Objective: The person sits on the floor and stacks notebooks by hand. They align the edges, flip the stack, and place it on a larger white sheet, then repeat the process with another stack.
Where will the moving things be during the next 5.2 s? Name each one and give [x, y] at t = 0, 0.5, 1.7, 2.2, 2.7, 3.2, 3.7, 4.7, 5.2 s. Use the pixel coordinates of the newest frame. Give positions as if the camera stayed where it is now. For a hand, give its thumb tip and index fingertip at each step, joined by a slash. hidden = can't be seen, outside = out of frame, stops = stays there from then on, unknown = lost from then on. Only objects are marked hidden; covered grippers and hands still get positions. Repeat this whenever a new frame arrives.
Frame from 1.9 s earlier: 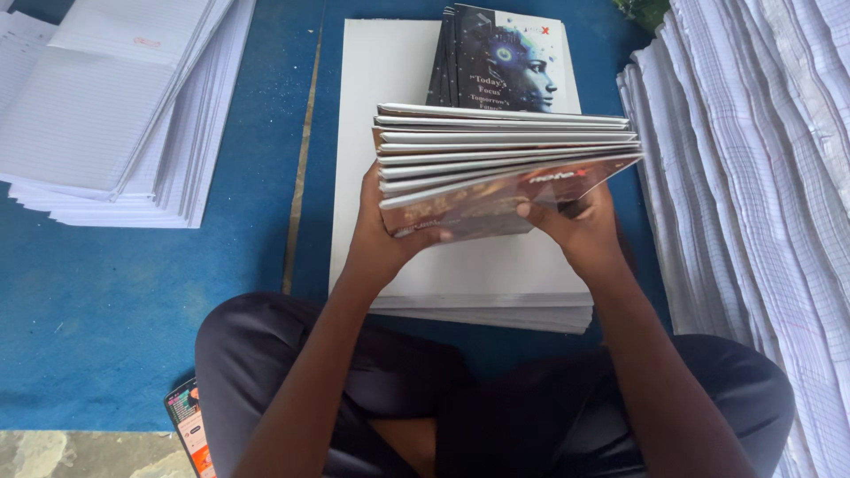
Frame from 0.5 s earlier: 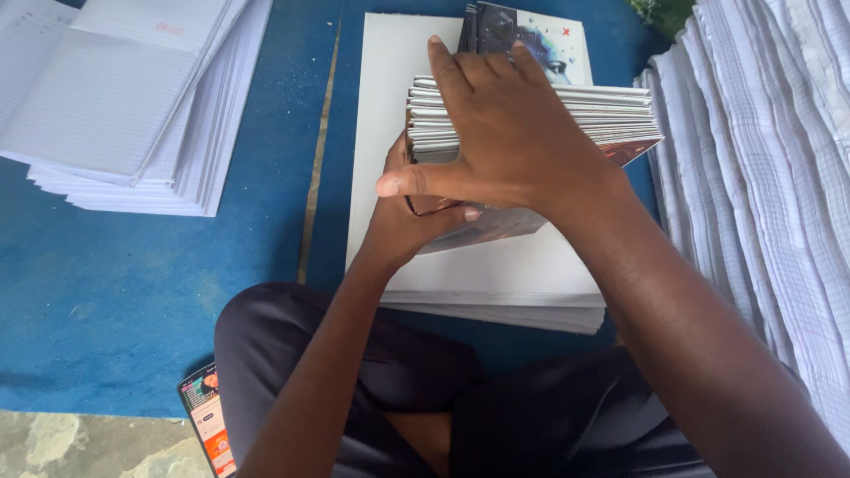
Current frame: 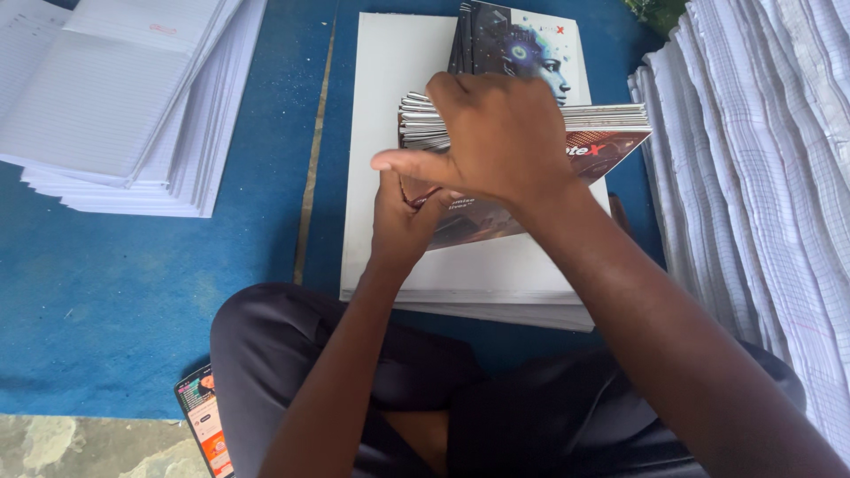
stack of brown noteX notebooks: [518, 170] [510, 176] [521, 155] [528, 148] [537, 148] [493, 131] [586, 56] [538, 80] [525, 87]
left hand: [452, 189]/[429, 158] [461, 202]/[421, 156] [446, 217]/[423, 199] [441, 213]/[427, 195] [452, 211]/[402, 165] [313, 210]/[341, 195] [524, 66]/[522, 41] [503, 88]/[481, 94] [492, 86]/[446, 89]
right hand: [379, 172]/[451, 110] [431, 182]/[446, 117] [415, 228]/[369, 162] [442, 186]/[422, 139] [458, 177]/[448, 156] [500, 117]/[516, 88] [663, 2]/[649, 10] [578, 75]/[572, 101] [564, 79]/[565, 106]

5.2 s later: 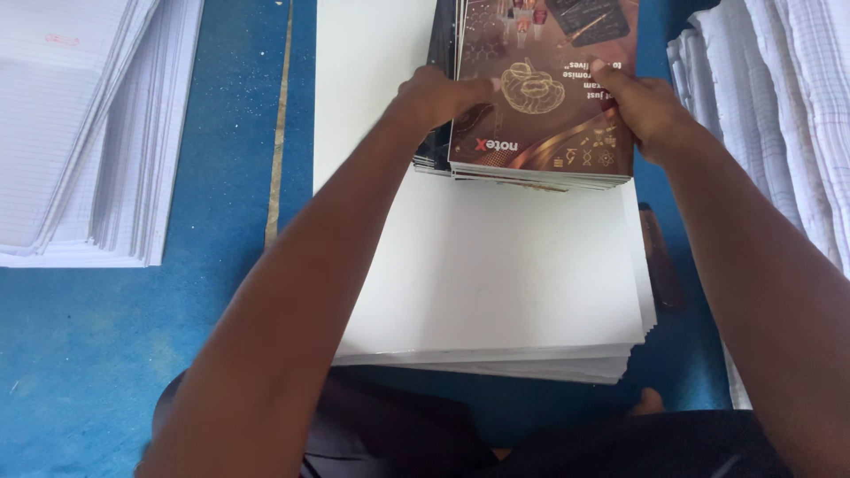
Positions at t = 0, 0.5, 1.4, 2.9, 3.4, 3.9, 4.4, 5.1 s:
stack of brown noteX notebooks: [545, 80] [537, 82] [509, 77] [539, 114] [532, 128] [529, 108] [547, 125] [552, 156]
stack of dark blue notebooks with face artwork: [440, 50] [440, 50] hidden [420, 80] [408, 87] [386, 29] outside [566, 19]
left hand: [498, 86]/[438, 83] [488, 98]/[437, 99] [472, 92]/[451, 116] [486, 119]/[476, 142] [473, 134]/[469, 152] [468, 145]/[454, 104] [454, 177]/[425, 83] [482, 199]/[407, 86]
right hand: [601, 67]/[599, 99] [592, 68]/[588, 99] [548, 83]/[554, 106] [615, 83]/[581, 121] [613, 98]/[583, 120] [605, 129]/[608, 90] [605, 171]/[600, 130] [599, 198]/[596, 139]

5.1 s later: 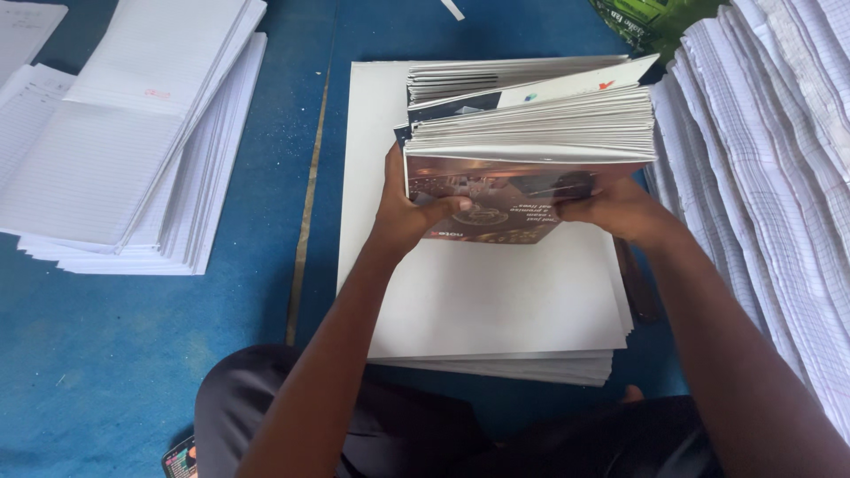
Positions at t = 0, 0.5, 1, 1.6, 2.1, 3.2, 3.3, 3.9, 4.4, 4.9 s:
stack of brown noteX notebooks: [518, 179] [502, 174] [500, 177] [511, 171] stops
stack of dark blue notebooks with face artwork: [511, 86] [494, 85] [496, 77] [513, 74] [512, 77] [508, 65] [507, 72] [507, 64] [514, 75] [516, 83]
left hand: [468, 204]/[416, 132] [463, 201]/[420, 137] [464, 199]/[427, 132] [465, 196]/[434, 133] [468, 198]/[428, 124] [464, 199]/[422, 129] [467, 199]/[431, 139] [466, 201]/[433, 138] [467, 194]/[440, 147] [468, 191]/[441, 146]
right hand: [557, 212]/[552, 172] [524, 192]/[591, 19] [548, 199]/[572, 52] [595, 173]/[661, 21] [549, 188]/[553, 150] [563, 172]/[597, 72] [564, 173]/[603, 52] [578, 172]/[591, 59] [564, 173]/[567, 112] [593, 152]/[587, 114]

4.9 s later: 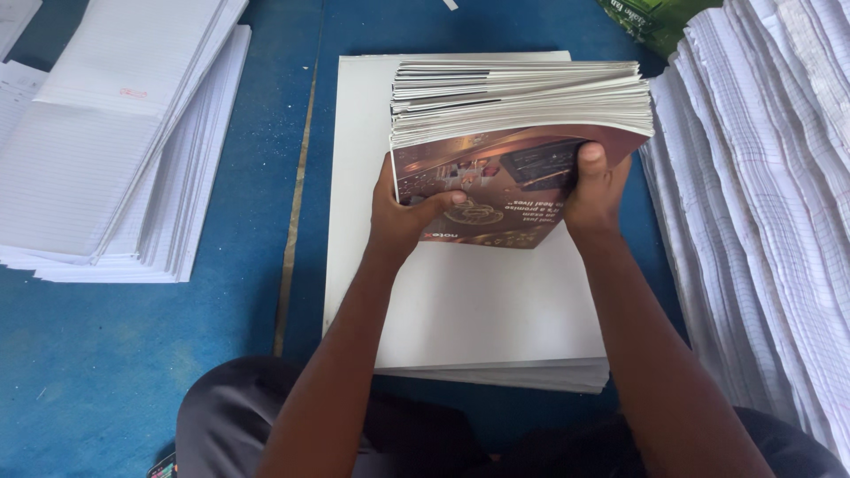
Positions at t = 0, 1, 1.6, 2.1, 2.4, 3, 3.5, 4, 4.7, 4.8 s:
stack of brown noteX notebooks: [502, 173] [509, 170] [503, 145] [463, 193] [458, 209] [399, 176] [137, 217] outside outside outside
left hand: [460, 197]/[432, 148] [461, 194]/[428, 149] [458, 162]/[432, 132] [422, 183]/[426, 185] [411, 213]/[414, 219] [323, 211]/[327, 184] [18, 294]/[27, 250] outside outside outside
right hand: [593, 155]/[588, 111] [521, 213]/[536, 178] [523, 200]/[534, 162] [499, 215]/[505, 216] [489, 225]/[495, 235] [439, 191]/[455, 196] [231, 118]/[231, 166] [42, 231]/[88, 250] [13, 344]/[71, 307] [45, 334]/[91, 304]

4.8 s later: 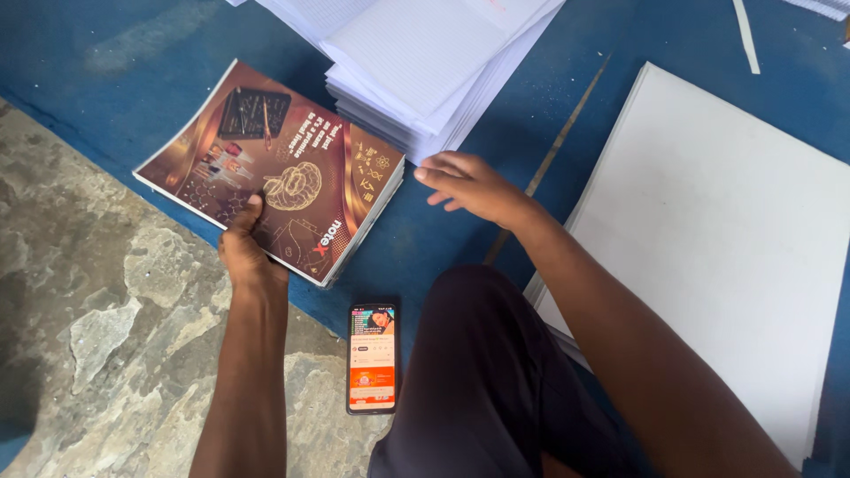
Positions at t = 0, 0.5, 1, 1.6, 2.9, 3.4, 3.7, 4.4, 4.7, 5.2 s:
stack of brown noteX notebooks: [275, 174] [278, 178] [285, 179] [332, 207] stops
large printed cover sheet with white back: [711, 246] [711, 246] [711, 246] [711, 246] [727, 257] [734, 256] [734, 257] [736, 270] [752, 271] [755, 277]
left hand: [258, 199]/[253, 188] [260, 200]/[262, 192] [254, 192]/[251, 183] [536, 150]/[529, 137] [634, 271]/[612, 232] [651, 271]/[612, 227] [648, 274]/[608, 225] [646, 276]/[602, 220] [634, 248]/[608, 226] [647, 246]/[638, 230]
right hand: [422, 171]/[425, 165] [465, 174]/[462, 170] [574, 196]/[563, 191] [795, 305]/[778, 307] [833, 385]/[848, 397] [838, 384]/outside [834, 387]/outside outside outside outside

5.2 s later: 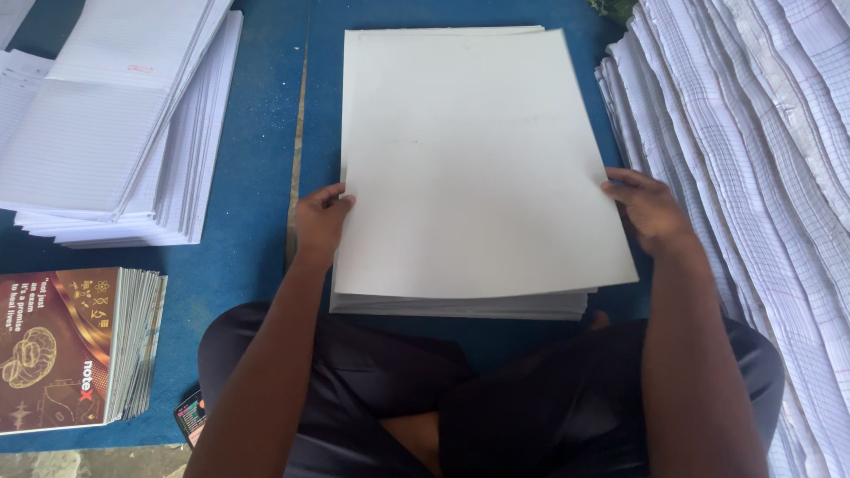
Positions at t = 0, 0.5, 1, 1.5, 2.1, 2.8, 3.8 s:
large printed cover sheet with white back: [471, 159] [478, 148] [449, 144] [441, 135] [439, 136] [441, 140] [437, 143]
left hand: [355, 194]/[347, 184] [382, 199]/[375, 187] [382, 201]/[375, 186] [389, 210]/[379, 195] [396, 169]/[394, 186] [403, 165]/[382, 164] [397, 171]/[378, 169]
right hand: [602, 186]/[603, 176] [576, 127]/[575, 128] [461, 142]/[460, 122] [419, 184]/[399, 167] [409, 192]/[398, 159] [448, 129]/[467, 89] [438, 146]/[457, 105]

